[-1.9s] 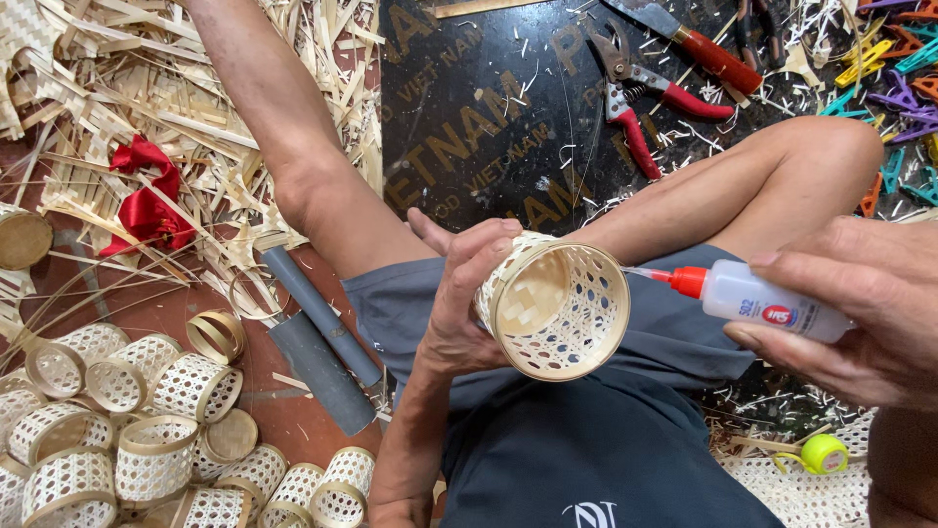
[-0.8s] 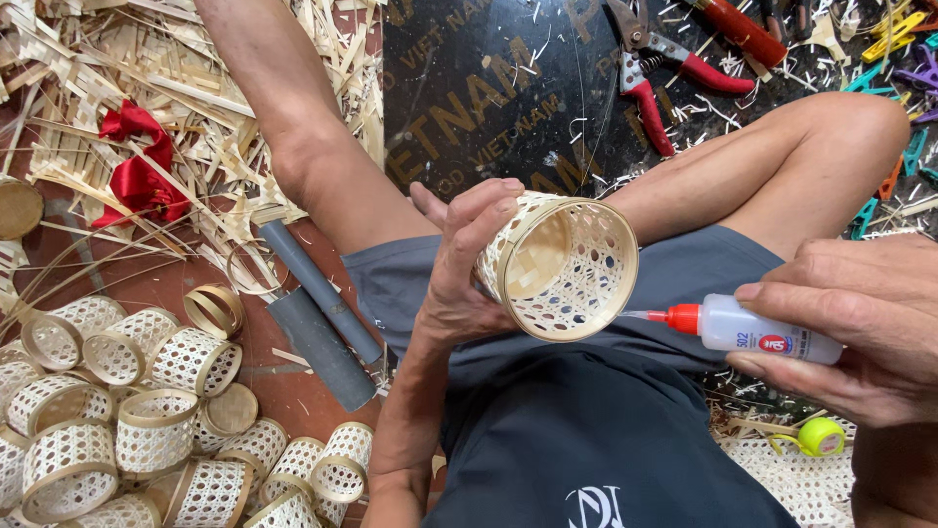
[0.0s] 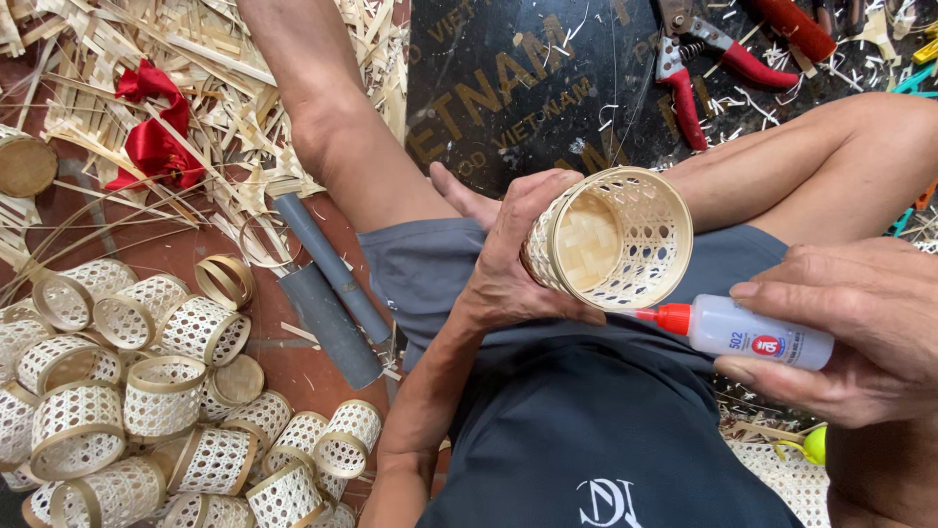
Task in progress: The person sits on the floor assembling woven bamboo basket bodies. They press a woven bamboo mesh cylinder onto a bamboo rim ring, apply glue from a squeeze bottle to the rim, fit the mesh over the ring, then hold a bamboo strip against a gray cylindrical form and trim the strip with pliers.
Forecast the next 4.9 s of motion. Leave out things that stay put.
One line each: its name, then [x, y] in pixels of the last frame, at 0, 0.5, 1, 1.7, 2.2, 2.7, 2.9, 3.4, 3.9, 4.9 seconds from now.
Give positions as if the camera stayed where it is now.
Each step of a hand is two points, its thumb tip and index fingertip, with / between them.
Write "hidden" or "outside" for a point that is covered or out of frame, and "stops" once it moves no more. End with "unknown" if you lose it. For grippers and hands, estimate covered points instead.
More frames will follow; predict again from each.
woven bamboo basket: [610, 241] [611, 239] [617, 238] [624, 251] [612, 303] [603, 360] [597, 377] [610, 358] [629, 322] [606, 318]
glue bottle with red cap: [747, 331] [752, 336] [759, 300] [754, 310] [804, 310] [639, 342] [609, 343] [644, 342] [627, 343] [592, 345]
left hand: [598, 326]/[567, 179] [601, 324]/[570, 182] [623, 309]/[571, 194] [630, 317]/[585, 200] [585, 380]/[576, 225] [545, 436]/[604, 271] [538, 447]/[617, 290] [573, 414]/[602, 275] [609, 339]/[590, 270] [592, 324]/[552, 256]
right hand: [722, 357]/[752, 287] [725, 362]/[755, 293] [731, 325]/[767, 255] [720, 329]/[752, 264] [777, 341]/[800, 256] [698, 411]/[664, 333] [679, 414]/[650, 347] [700, 406]/[662, 327] [755, 448]/[695, 308] [651, 425]/[621, 356]

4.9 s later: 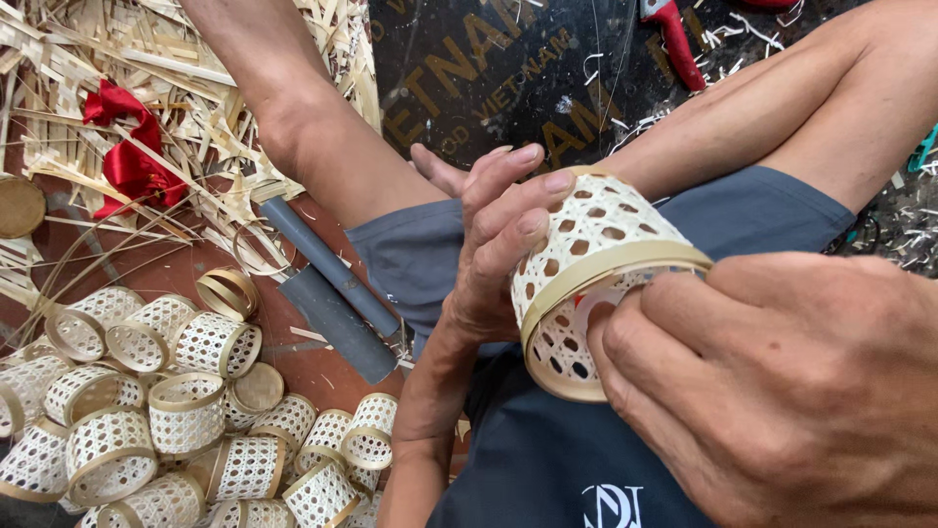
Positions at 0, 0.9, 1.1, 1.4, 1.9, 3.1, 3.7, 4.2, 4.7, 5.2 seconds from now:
woven bamboo basket: [604, 279] [515, 169] [492, 118] [548, 86] [587, 102] [564, 131] [535, 123] [503, 140] [487, 92] [484, 99]
glue bottle with red cap: [589, 311] [841, 205] [840, 156] [741, 180] [697, 194] [710, 120] [695, 127] [675, 177] [901, 142] outside
left hand: [591, 287]/[534, 218] [514, 232]/[490, 135] [434, 180]/[497, 102] [452, 140]/[572, 80] [471, 142]/[600, 88] [474, 172]/[584, 106] [471, 182]/[520, 92] [493, 222]/[554, 116] [522, 139]/[458, 85] [479, 155]/[437, 95]
right hand: [663, 390]/[621, 319] [756, 240]/[844, 156] [792, 197]/[877, 94] [753, 213]/[776, 134] [695, 221]/[709, 148] [667, 151]/[697, 109] [678, 159]/[739, 110] [662, 196]/[709, 163] [863, 175]/[864, 134] [920, 208]/outside

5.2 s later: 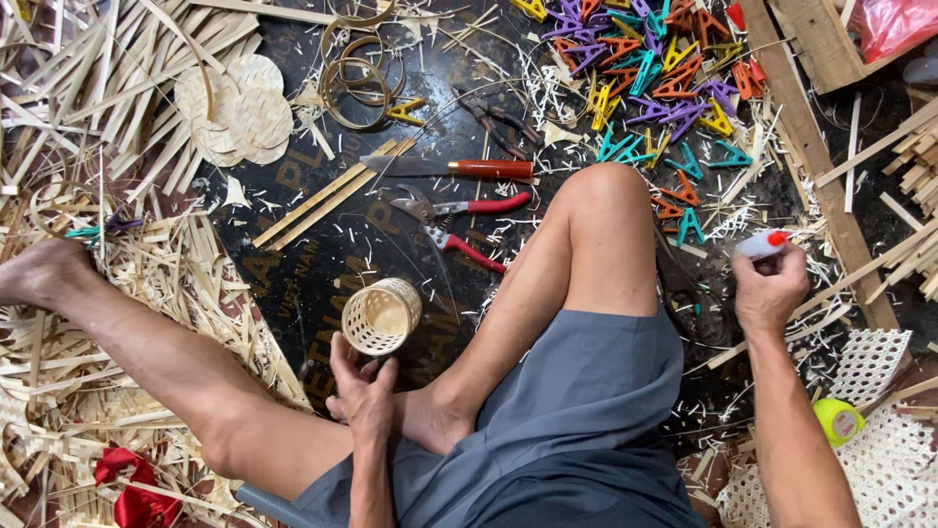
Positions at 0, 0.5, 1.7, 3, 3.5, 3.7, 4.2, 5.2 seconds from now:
woven bamboo basket: [381, 315] [385, 310] [395, 299] [364, 295] [388, 339] [399, 352] outside outside
glue bottle with red cap: [761, 245] [778, 216] [768, 217] stops
left hand: [391, 358]/[343, 331] [372, 368]/[353, 343] [383, 329]/[378, 321] [379, 344]/[359, 343] [381, 363]/[369, 353] [374, 368]/[366, 356] outside outside
right hand: [743, 240]/[764, 233] [758, 212]/[780, 205] [413, 289]/[416, 279] [416, 294]/[413, 279] [422, 334]/[437, 319] [424, 315]/[444, 316] [407, 286]/[413, 276] [429, 276]/[429, 275]

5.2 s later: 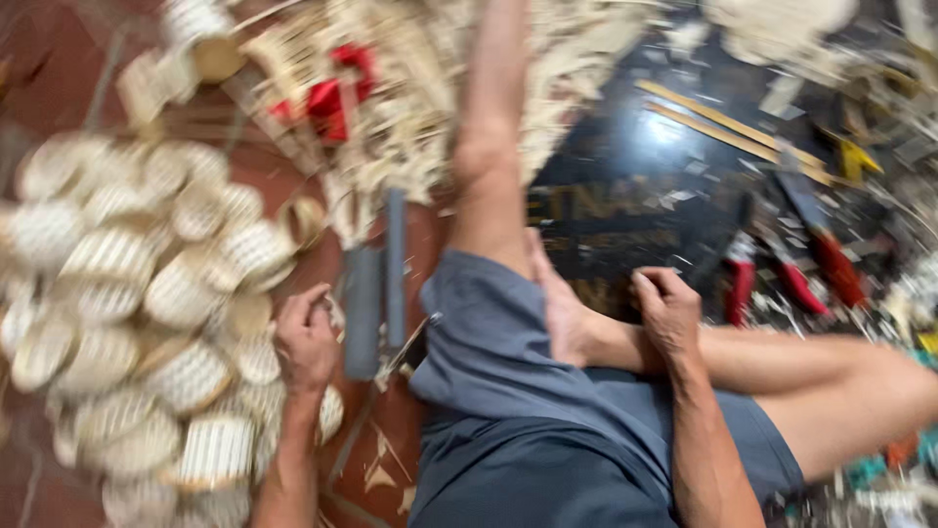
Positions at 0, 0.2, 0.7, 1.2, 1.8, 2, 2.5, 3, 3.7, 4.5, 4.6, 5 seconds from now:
woven bamboo mesh strip: hidden hidden hidden hidden outside outside hidden hidden [528, 230] [572, 283] [560, 267] [548, 213]
large dark scissors: [757, 526] [757, 526] [757, 526] [757, 526] [757, 526] [757, 526] [757, 526] [757, 526] [757, 526] [749, 513] [749, 515] [805, 521]
left hand: [321, 301]/[326, 284] [454, 272]/[464, 260] [538, 289]/[544, 278] [493, 281]/[502, 265] [514, 281]/[523, 263] [525, 289]/[530, 269] [522, 287]/[522, 265] [591, 327]/[619, 289] [588, 275]/[597, 281] [628, 341]/[627, 345] [621, 329]/[618, 337] [614, 265]/[623, 267]
right hand: [639, 280]/[636, 278] [700, 328]/[704, 322] outside outside outside outside outside outside outside [707, 526]/outside outside outside

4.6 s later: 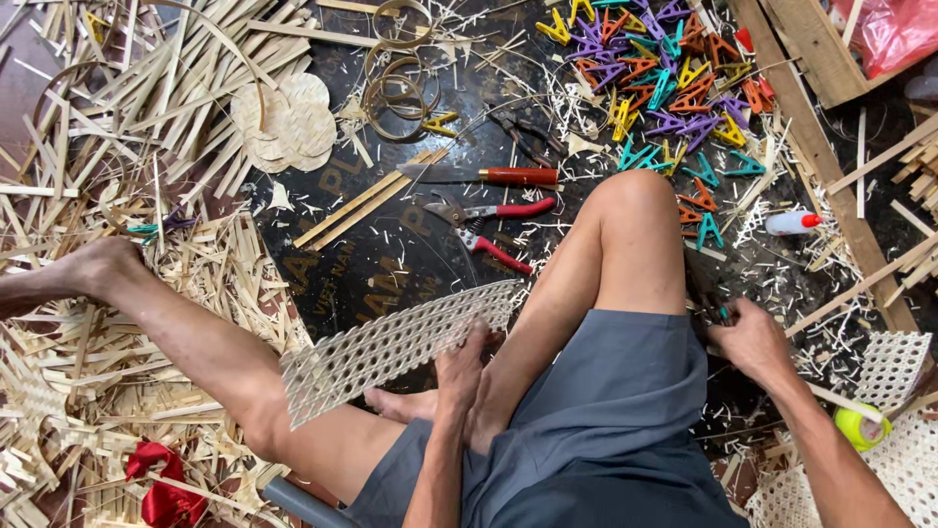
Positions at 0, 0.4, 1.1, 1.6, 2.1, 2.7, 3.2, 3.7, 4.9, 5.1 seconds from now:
woven bamboo mesh strip: [399, 349] [332, 348] [318, 321] [329, 346] [326, 351] [353, 364] [376, 346] [393, 311] [375, 430] [336, 461]
large dark scissors: [706, 296] [691, 283] [507, 319] [488, 319] [488, 305] [489, 296] [497, 288] [724, 269] hidden hidden
left hand: [481, 325]/[490, 327] [412, 309]/[420, 302] [408, 279]/[414, 256] [427, 298]/[434, 274] [420, 298]/[423, 276] [453, 314]/[460, 291] [459, 315]/[457, 290] [473, 295]/[484, 292] [317, 396]/[330, 359] [287, 430]/[276, 411]
right hand: [711, 328]/[727, 310] [694, 317]/[728, 276] [517, 361]/[491, 298] [502, 356]/[469, 298] [502, 357]/[486, 311] [500, 339]/[491, 309] [513, 330]/[501, 307] [722, 301]/[744, 283] [453, 525]/[429, 518] [416, 523]/[401, 511]

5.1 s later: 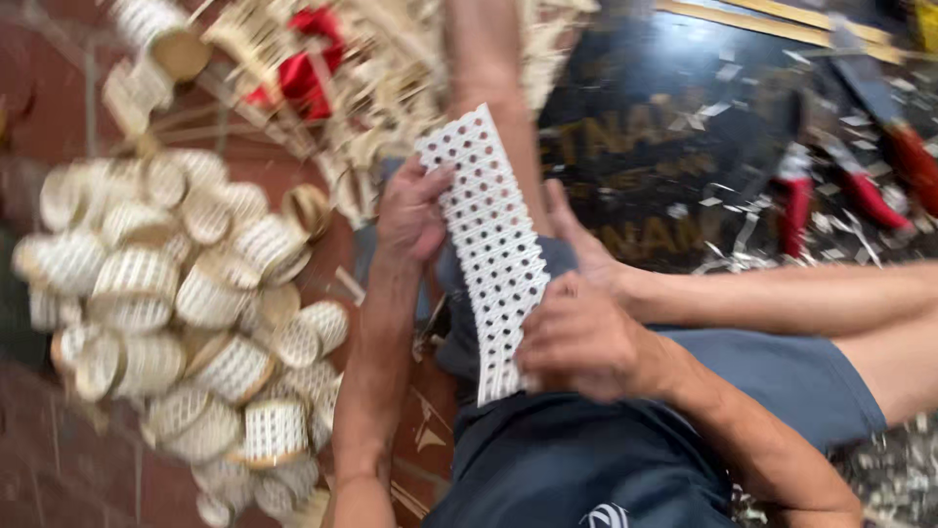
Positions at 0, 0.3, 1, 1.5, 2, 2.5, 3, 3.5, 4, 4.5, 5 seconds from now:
woven bamboo mesh strip: [487, 249] [481, 225] [481, 219] [502, 192] [509, 194] [494, 191] [475, 182] stops
left hand: [451, 169]/[456, 144] [442, 215]/[460, 191] [448, 247]/[461, 225] [471, 229]/[467, 188] [477, 231]/[476, 195] [473, 221]/[483, 214] [478, 208]/[487, 190] [471, 209]/[484, 191] [464, 201]/[479, 187] [452, 188]/[477, 185] [457, 201]/[480, 189]
right hand: [533, 381]/[529, 359] [490, 221]/[484, 213] [516, 215]/[503, 197] [525, 203]/[524, 173] [532, 196]/[533, 174] [528, 204]/[523, 165] [486, 221]/[477, 167] [480, 214]/[476, 169] [501, 213]/[483, 158] [483, 204]/[472, 165] [492, 207]/[479, 171]

